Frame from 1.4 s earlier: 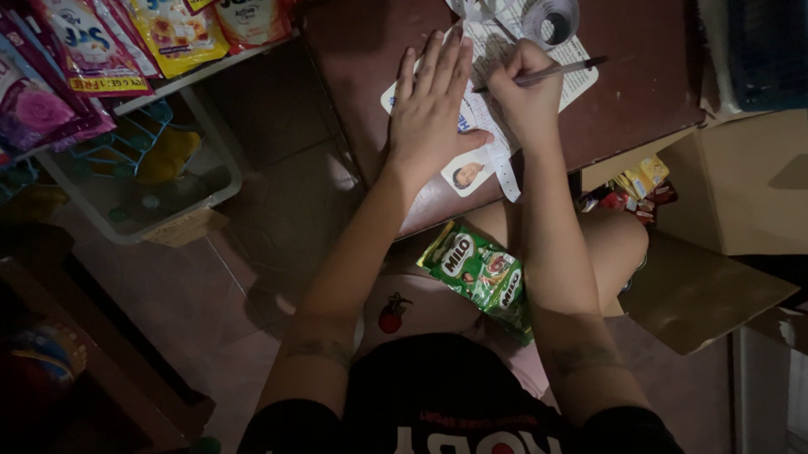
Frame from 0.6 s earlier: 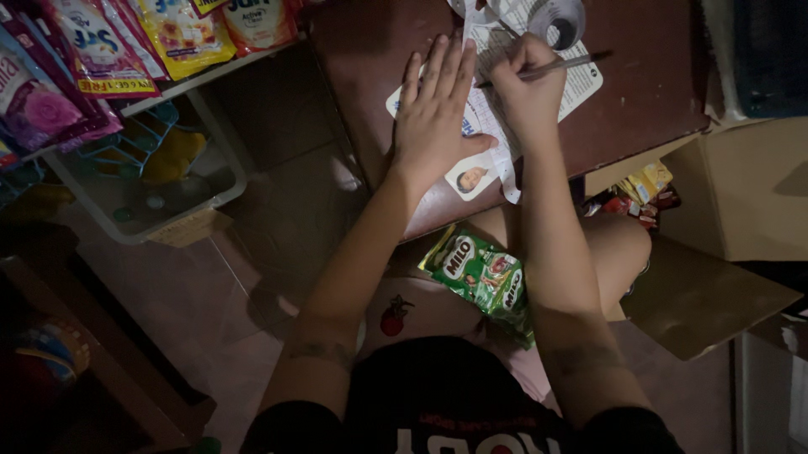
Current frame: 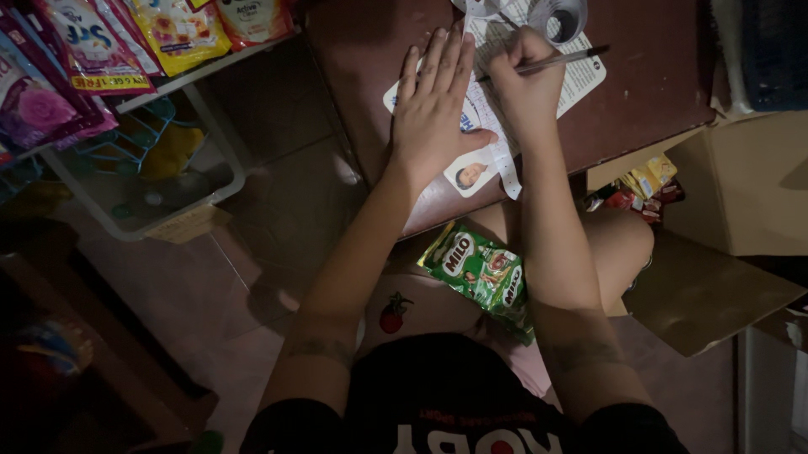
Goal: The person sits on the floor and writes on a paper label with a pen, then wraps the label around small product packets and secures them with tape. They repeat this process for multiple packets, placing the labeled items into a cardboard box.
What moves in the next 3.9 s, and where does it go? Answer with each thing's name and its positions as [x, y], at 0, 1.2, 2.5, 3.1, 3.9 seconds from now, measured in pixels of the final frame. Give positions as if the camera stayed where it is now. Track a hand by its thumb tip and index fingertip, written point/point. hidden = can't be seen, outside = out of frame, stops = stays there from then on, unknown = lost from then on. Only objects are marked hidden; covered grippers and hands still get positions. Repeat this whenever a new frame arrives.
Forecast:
ballpoint pen: [547, 63] [536, 68] [546, 46] [532, 53] [568, 82]
left hand: [493, 139]/[464, 37] [480, 120]/[456, 48] [482, 123]/[452, 39] [484, 123]/[450, 38] [484, 132]/[450, 38]
right hand: [497, 56]/[515, 72] [488, 61]/[505, 77] [496, 44]/[510, 55] [482, 44]/[501, 58] [533, 43]/[512, 61]

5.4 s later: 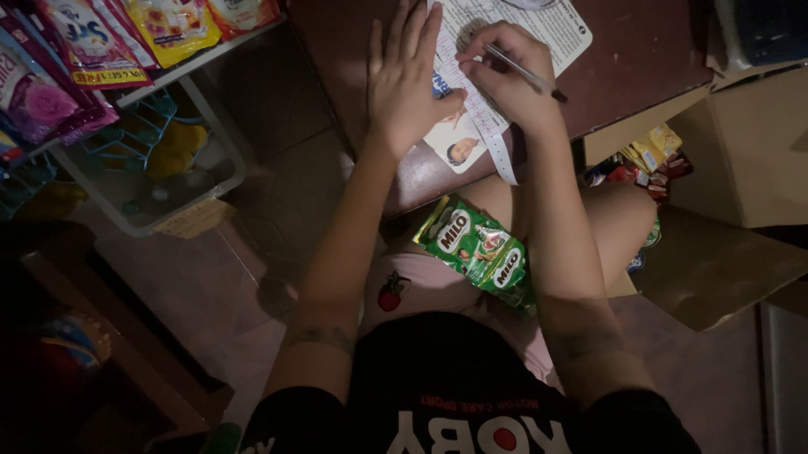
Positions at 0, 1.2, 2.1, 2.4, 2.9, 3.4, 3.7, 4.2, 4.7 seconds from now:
ballpoint pen: [520, 69] [524, 110] [513, 11] [502, 14] outside outside outside stops
white label sticker strip: [470, 93] [465, 88] [465, 77] [459, 74] [463, 73] [442, 85] [442, 92] [479, 100] [472, 97]
left hand: [461, 93]/[432, 4] [460, 92]/[432, 3] [461, 99]/[427, 3] [461, 100]/[426, 2] [464, 99]/outside [425, 85]/[412, 21] [430, 115]/[440, 81] [465, 134]/[476, 114] [461, 137]/[473, 121]
right hand: [465, 67]/[472, 54] [478, 108]/[500, 82] [463, 7]/[483, 22] [453, 7]/[475, 22] outside/[494, 9] outside [459, 119]/[459, 95] [481, 143]/[491, 127] [478, 146]/[488, 125]

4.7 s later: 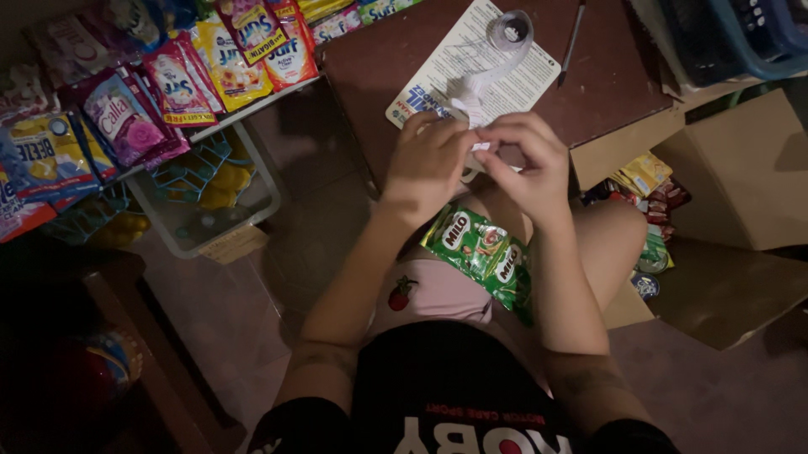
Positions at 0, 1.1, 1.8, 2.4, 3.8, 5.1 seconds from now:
white label sticker strip: [472, 116] [458, 124] [431, 75] [392, 55] [442, 101] [420, 24]
green Milo sachet strip: [477, 250] [477, 250] [463, 172] [429, 153] [421, 167] [421, 167]
left hand: [467, 150]/[476, 136] [471, 202]/[467, 152] [450, 131]/[410, 48] [409, 85]/[367, 34] [427, 121]/[430, 66] [396, 33]/outside
right hand: [480, 155]/[486, 136] [516, 152]/[536, 131] [489, 214]/[495, 179] [472, 161]/[471, 136] [467, 112]/[450, 92] [419, 95]/[408, 67]

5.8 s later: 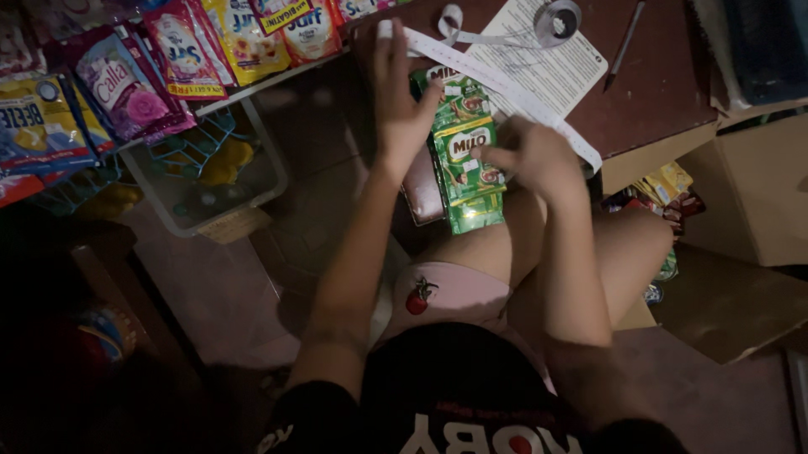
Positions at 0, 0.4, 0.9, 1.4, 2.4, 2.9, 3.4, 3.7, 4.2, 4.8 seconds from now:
white label sticker strip: [486, 76] [474, 54] [457, 42] [446, 35] [502, 89] [443, 50] [453, 67] [478, 88] [487, 79] [487, 85]
green Milo sachet strip: [465, 151] [481, 154] [493, 147] [488, 146] [476, 169] [478, 145] [478, 141] [479, 159] stops
left hand: [439, 81]/[396, 25] [431, 70]/[381, 15] [461, 84]/[412, 21] [465, 78]/[427, 21] [487, 127]/[503, 57] [449, 80]/[432, 20] [459, 96]/[447, 36] [471, 114]/[479, 59] [483, 115]/[489, 51] [482, 118]/[483, 58]
right hand: [477, 157]/[504, 146] [530, 125]/[536, 130] [513, 149]/[557, 65] [532, 100]/[548, 85] [516, 133]/[516, 124] [492, 150]/[486, 120] [508, 138]/[515, 106] [505, 136]/[503, 123] stops

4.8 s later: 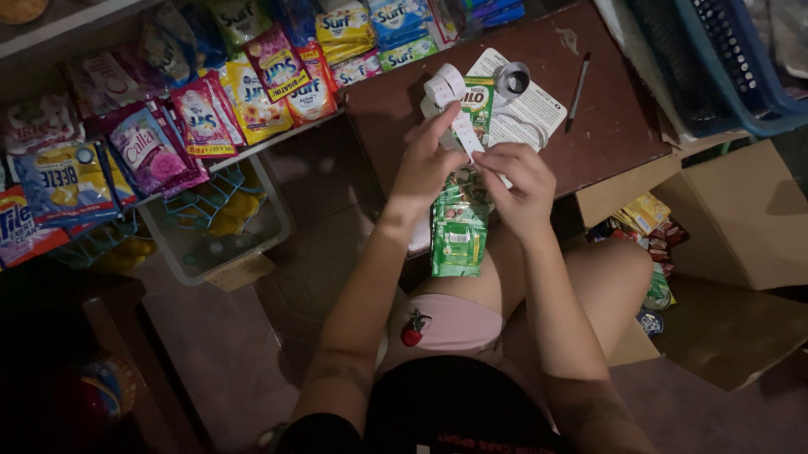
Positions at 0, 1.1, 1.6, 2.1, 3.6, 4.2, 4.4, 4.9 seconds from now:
white label sticker strip: [462, 126] [436, 88] [435, 77] [436, 79] [486, 121] [484, 121] [473, 125] [435, 126]
green Milo sachet strip: [462, 187] [462, 171] [460, 171] [462, 173] [463, 235] [463, 235] [463, 235] [458, 228]
left hand: [463, 154]/[459, 106] [465, 134]/[421, 73] [452, 111]/[415, 68] [453, 112]/[417, 68] [478, 165]/[469, 84] [478, 166]/[476, 95] [473, 157]/[460, 94] [425, 113]/[399, 70]
right hand: [481, 166]/[480, 154] [496, 124]/[532, 91] [476, 137]/[479, 82] [466, 125]/[493, 61] [516, 168]/[524, 135] [504, 172]/[511, 164] [500, 174]/[506, 169] [464, 186]/[465, 154]

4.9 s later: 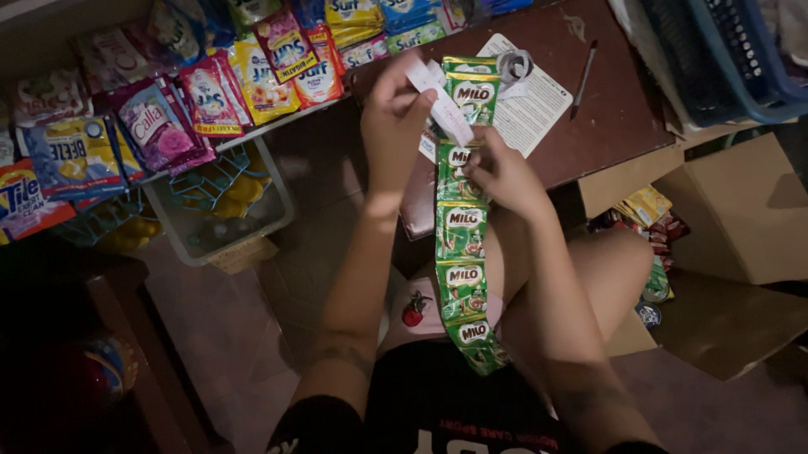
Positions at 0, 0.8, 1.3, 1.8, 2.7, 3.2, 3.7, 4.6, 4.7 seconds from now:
white label sticker strip: [442, 108] [483, 132] [494, 129] [491, 123] [466, 124] [478, 127] [452, 118] [430, 55] [435, 60]
green Milo sachet strip: [462, 214] [467, 217] [467, 217] [467, 217] [465, 211] [469, 211] [469, 211] [460, 166] [462, 166]
left hand: [432, 94]/[407, 49] [475, 134]/[488, 111] [482, 154]/[505, 116] [481, 156]/[504, 119] [461, 145]/[475, 109] [471, 167]/[491, 130] [460, 142]/[446, 94] [446, 103]/[394, 56] [451, 100]/[402, 51]
right hand: [469, 171]/[472, 139] [495, 155]/[498, 138] [496, 159]/[504, 151] [498, 164]/[501, 158] [481, 229]/[493, 198] [487, 185]/[491, 165] [499, 190]/[503, 184] [503, 181]/[511, 151] [498, 172]/[505, 143]

